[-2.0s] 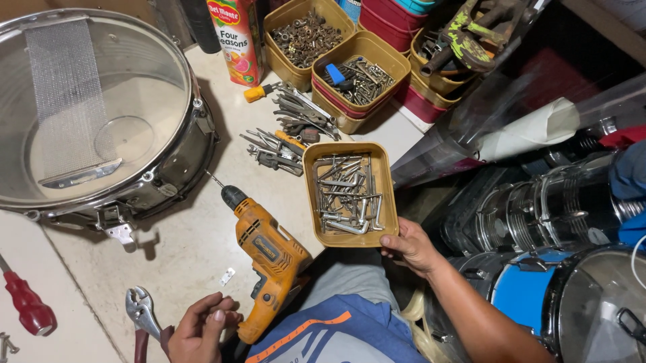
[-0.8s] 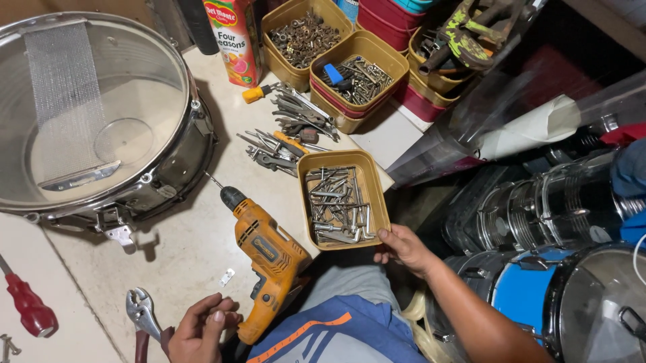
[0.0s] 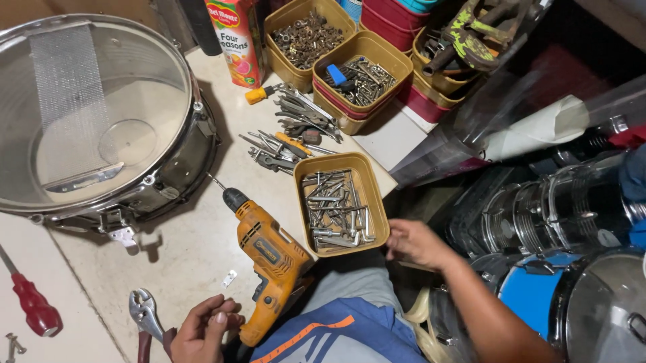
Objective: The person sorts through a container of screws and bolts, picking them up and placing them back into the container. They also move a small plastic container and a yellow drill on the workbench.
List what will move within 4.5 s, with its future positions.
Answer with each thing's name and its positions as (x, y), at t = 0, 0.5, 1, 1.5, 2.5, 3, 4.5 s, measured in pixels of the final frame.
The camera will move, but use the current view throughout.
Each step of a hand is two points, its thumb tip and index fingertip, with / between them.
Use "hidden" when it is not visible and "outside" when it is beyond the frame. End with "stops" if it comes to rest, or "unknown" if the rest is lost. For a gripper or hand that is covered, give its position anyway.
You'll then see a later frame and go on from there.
thin metal tool bit: hidden hidden hidden (321, 153) (310, 142) hidden hidden
right hand: (389, 243)/(376, 233) (318, 196)/(316, 189) (314, 183)/(313, 182) (339, 177)/(320, 167) (318, 149)/(305, 136) (328, 203)/(317, 191) (318, 133)/(311, 137)

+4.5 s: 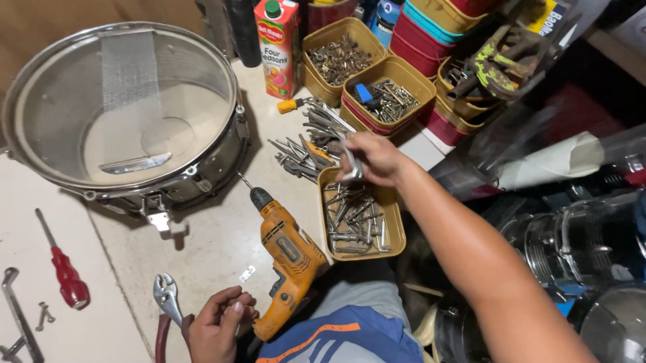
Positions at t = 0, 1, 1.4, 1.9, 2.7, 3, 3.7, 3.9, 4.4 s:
tan square plastic container: (361, 214) (361, 214) (361, 213) (363, 212) (364, 217) (364, 216) (366, 215) (373, 214) (377, 215)
right hand: (345, 143)/(338, 147) (377, 160)/(377, 143) (404, 236)/(392, 255) (395, 258)/(389, 248) (395, 268)/(388, 243) (395, 268)/(388, 243) (393, 268)/(387, 246) (394, 268)/(392, 261) (394, 271)/(392, 267)

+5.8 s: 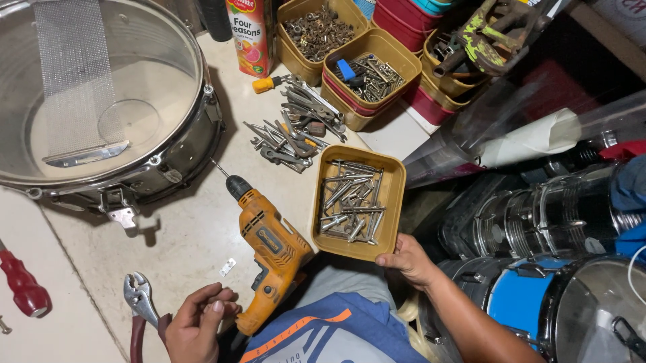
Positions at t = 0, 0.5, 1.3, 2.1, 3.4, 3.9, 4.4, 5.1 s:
small metal screw: hidden hidden hidden hidden hidden (354, 193) (357, 169) (355, 177)
right hand: (379, 262)/(370, 240) (378, 261)/(370, 239) (369, 251)/(357, 268) (376, 206)/(373, 204) (370, 211)/(368, 204) (364, 198)/(365, 190) (360, 175)/(354, 169) (357, 185)/(347, 170)

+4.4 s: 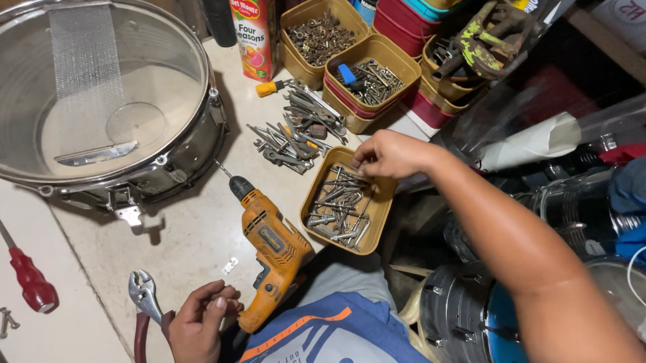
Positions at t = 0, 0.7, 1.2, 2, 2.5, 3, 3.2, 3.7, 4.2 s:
right hand: (361, 174)/(355, 169) (357, 184)/(348, 170) (393, 166)/(394, 152) (360, 261)/(360, 251) stops

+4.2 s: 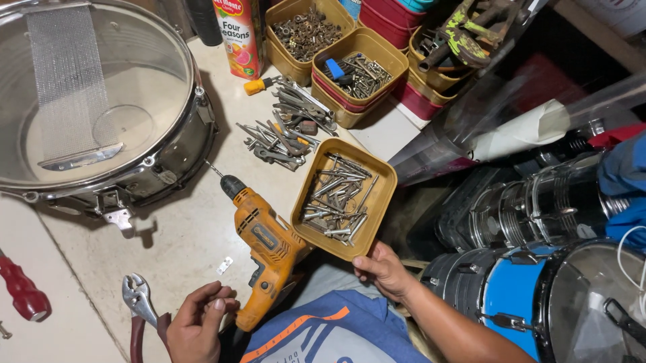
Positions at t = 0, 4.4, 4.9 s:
tan square plastic container: (344, 200) (333, 16) (373, 197)
right hand: (354, 261)/(353, 249) (318, 91)/(315, 93) (413, 181)/(419, 192)

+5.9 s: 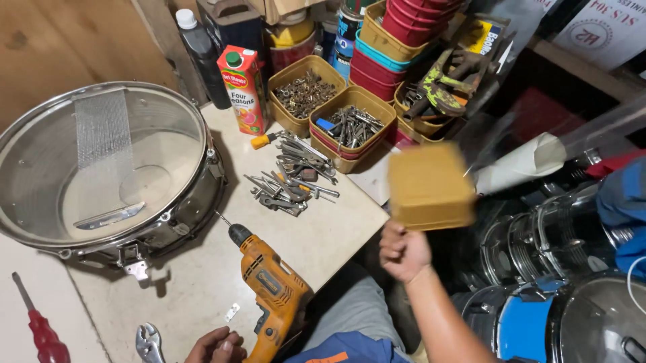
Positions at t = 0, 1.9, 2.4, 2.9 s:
tan square plastic container: (431, 187) (347, 228) stops
right hand: (398, 227)/(403, 231) (341, 146)/(341, 133) (326, 122)/(333, 105) (361, 200)/(365, 190)

